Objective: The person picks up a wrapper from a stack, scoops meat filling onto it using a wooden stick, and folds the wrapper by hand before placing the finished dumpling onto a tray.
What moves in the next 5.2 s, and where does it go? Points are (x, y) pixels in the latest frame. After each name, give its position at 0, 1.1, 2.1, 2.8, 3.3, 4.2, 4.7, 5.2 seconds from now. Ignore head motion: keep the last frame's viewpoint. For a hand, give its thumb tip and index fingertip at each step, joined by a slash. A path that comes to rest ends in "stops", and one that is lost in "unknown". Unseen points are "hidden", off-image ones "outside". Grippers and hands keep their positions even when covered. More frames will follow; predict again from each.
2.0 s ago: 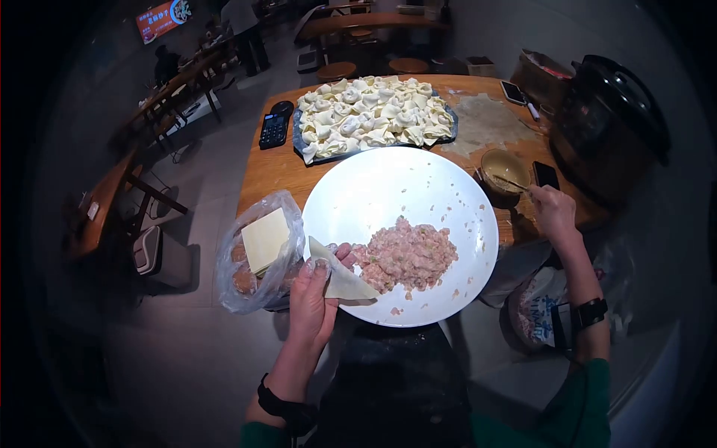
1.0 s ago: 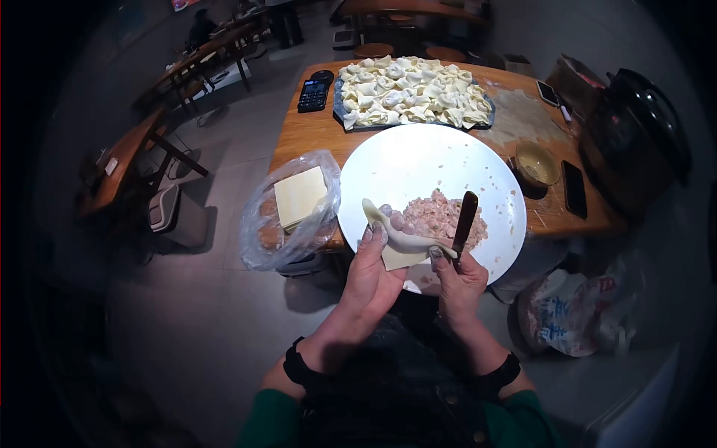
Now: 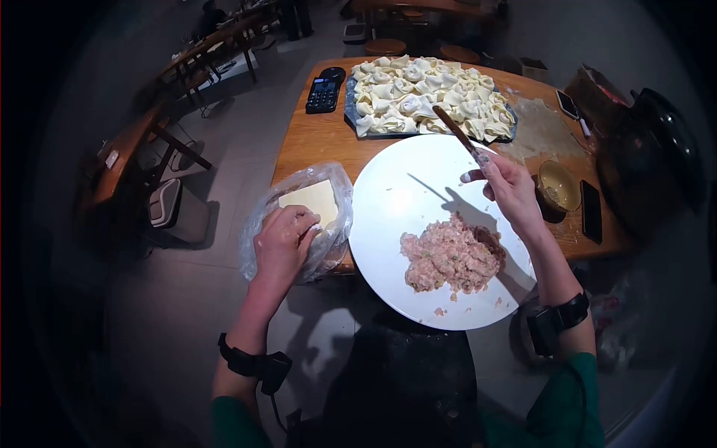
flat wooden stick: (459, 134) (499, 299) (470, 296) (435, 333) (428, 337) (560, 222) (487, 245) (492, 262)
square dumpling wrapper: (313, 203) (273, 182) (412, 338) (413, 344) (416, 335) (397, 276) (428, 281) (436, 283)
left hand: (310, 232)/(312, 223) (252, 182)/(265, 172) (396, 322)/(414, 315) (397, 321)/(423, 314) (379, 326)/(412, 309) (386, 258)/(390, 235) (432, 264)/(437, 247) (410, 265)/(422, 245)
right hand: (483, 159)/(470, 154) (522, 324)/(514, 309) (510, 321)/(491, 305) (476, 364)/(456, 346) (471, 361)/(458, 331) (579, 255)/(580, 239) (523, 269)/(515, 266) (445, 308)/(452, 289)

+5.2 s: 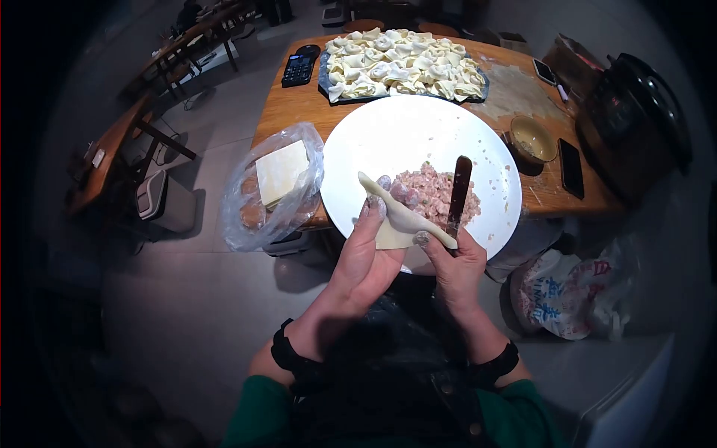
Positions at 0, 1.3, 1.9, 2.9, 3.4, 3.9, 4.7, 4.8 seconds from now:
flat wooden stick: (458, 197) (459, 176) (474, 242) (454, 246) (467, 237) (420, 286) (445, 268) (438, 266)
square dumpling wrapper: (282, 171) (284, 161) (256, 161) (395, 293) (402, 292) (399, 298) (378, 249) (379, 246)
left hand: (375, 202)/(387, 185) (290, 182)/(291, 172) (225, 169)/(255, 154) (377, 272)/(401, 273) (384, 268)/(410, 268) (380, 273)/(409, 269) (332, 236)/(371, 200) (357, 241)/(372, 201)
right hand: (414, 246)/(421, 227) (482, 209)/(474, 190) (506, 268)/(497, 249) (491, 278)/(473, 256) (505, 271)/(492, 249) (463, 315)/(439, 298) (445, 278)/(422, 263) (442, 278)/(419, 262)

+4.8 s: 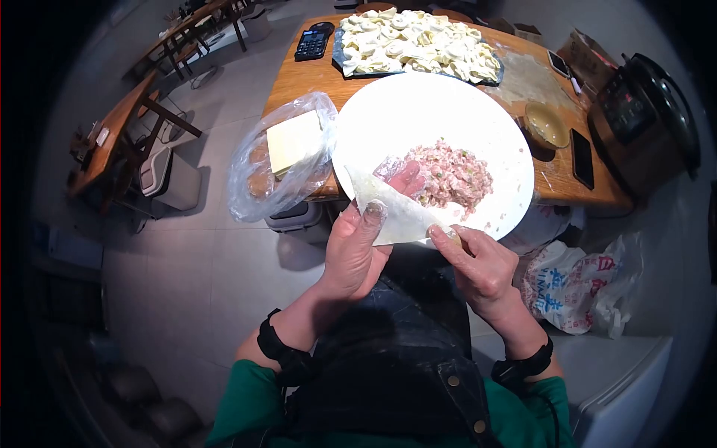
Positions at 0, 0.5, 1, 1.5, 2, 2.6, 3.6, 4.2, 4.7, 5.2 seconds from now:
flat wooden stick: (454, 237) (555, 136) (437, 174) (478, 180) (420, 192) (470, 116) (491, 211) (483, 206) (450, 250) (428, 277)
square dumpling wrapper: (394, 213) (385, 184) (412, 200) (413, 189) (446, 186) hidden hidden hidden hidden hidden
square dumpling wrapper: (295, 139) (295, 139) (295, 139) (295, 139) (295, 139) (297, 130) (253, 135) (373, 263) (414, 267) (397, 267)
left hand: (374, 202)/(389, 166) (372, 162)/(378, 153) (408, 182)/(418, 169) (384, 175)/(399, 159) (422, 202)/(438, 166) (297, 158)/(299, 149) (230, 146)/(252, 129) (354, 241)/(373, 241) (396, 238)/(423, 235) (373, 252)/(401, 245)
right hand: (457, 251)/(436, 231) (578, 156)/(575, 151) (480, 199)/(472, 195) (438, 213)/(442, 197) (457, 185)/(465, 182) (492, 149)/(484, 135) (527, 246)/(519, 225) (518, 236)/(503, 214) (487, 278)/(471, 255) (472, 298)/(454, 271)

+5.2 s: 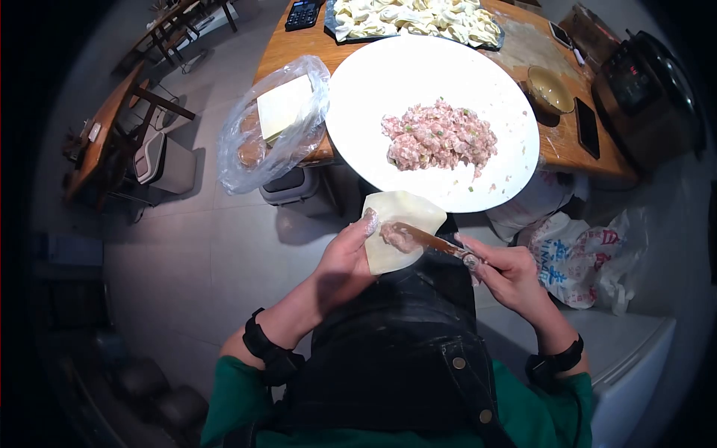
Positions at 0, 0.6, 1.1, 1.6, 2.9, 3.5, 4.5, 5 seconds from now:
flat wooden stick: (431, 241) (454, 205) (560, 99) (437, 140) (488, 6) (502, 141) (501, 180) (504, 168)
square dumpling wrapper: (398, 231) (393, 178) (389, 152) (407, 168) hidden hidden hidden hidden
square dumpling wrapper: (285, 106) (285, 106) (285, 106) (285, 106) (285, 92) (290, 98) (322, 219) (372, 232)
left hand: (370, 214)/(401, 207) (365, 158)/(382, 129) (378, 130)/(387, 120) (403, 143)/(410, 131) (298, 112)/(305, 89) (291, 116)/(292, 109) (301, 198)/(321, 191) (359, 209)/(376, 207)
right hand: (479, 263)/(459, 234) (459, 219)/(432, 198) (583, 121)/(577, 110) (481, 165)/(470, 161) (493, 30)/(497, 24) (524, 174)/(516, 155) (541, 211)/(526, 189) (537, 201)/(525, 177)

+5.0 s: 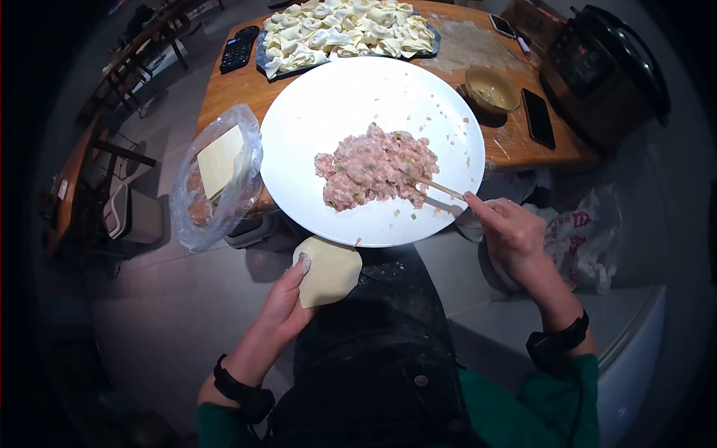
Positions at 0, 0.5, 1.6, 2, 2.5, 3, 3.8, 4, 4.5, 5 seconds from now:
flat wooden stick: (444, 189) (434, 197) (410, 241) (384, 230) (493, 90) (409, 161) (349, 203) (410, 42) (402, 118) (438, 193)
square dumpling wrapper: (327, 271) (359, 272) (321, 216) (323, 211) (324, 198) (336, 201) (381, 185) (407, 61) hidden hidden
left hand: (304, 256)/(324, 249) (335, 252)/(356, 246) (264, 209)/(310, 175) (290, 195)/(296, 166) (309, 179)/(318, 163) (308, 176)/(322, 154) (357, 199)/(371, 173) (305, 175)/(315, 138) (219, 175)/(220, 163) (221, 172)/(219, 164)
right hand: (485, 217)/(466, 196) (478, 223)/(460, 204) (415, 250)/(377, 235) (417, 249)/(396, 229) (520, 106)/(517, 105) (402, 206)/(403, 197) (396, 183)/(403, 175) (428, 59)/(435, 65) (437, 140)/(430, 115) (470, 220)/(455, 199)

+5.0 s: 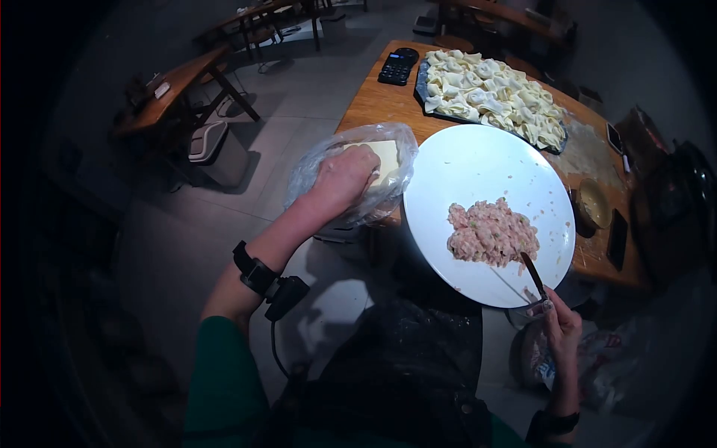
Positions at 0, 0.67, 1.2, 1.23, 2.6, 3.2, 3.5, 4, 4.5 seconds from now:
flat wooden stick: (534, 277) (528, 286) (544, 277) (546, 277) (533, 290) (522, 292) (482, 318) (488, 320) hidden
square dumpling wrapper: (376, 159) (375, 161) (332, 131) (333, 136) (423, 316) (453, 314) (453, 317) (441, 293) (476, 250)
left hand: (369, 174)/(371, 167) (370, 153)/(372, 143) (300, 123)/(326, 116) (300, 130)/(326, 123) (418, 298)/(430, 300) (452, 289)/(465, 292) (444, 288)/(467, 292) (422, 276)/(446, 273) (439, 217)/(478, 202)
right hand: (548, 306)/(544, 286) (544, 317)/(542, 299) (560, 311)/(561, 292) (561, 310)/(561, 291) (553, 321)/(549, 303) (540, 326)/(536, 306) (503, 351)/(494, 331) (510, 346)/(507, 327) (528, 303)/(520, 284)

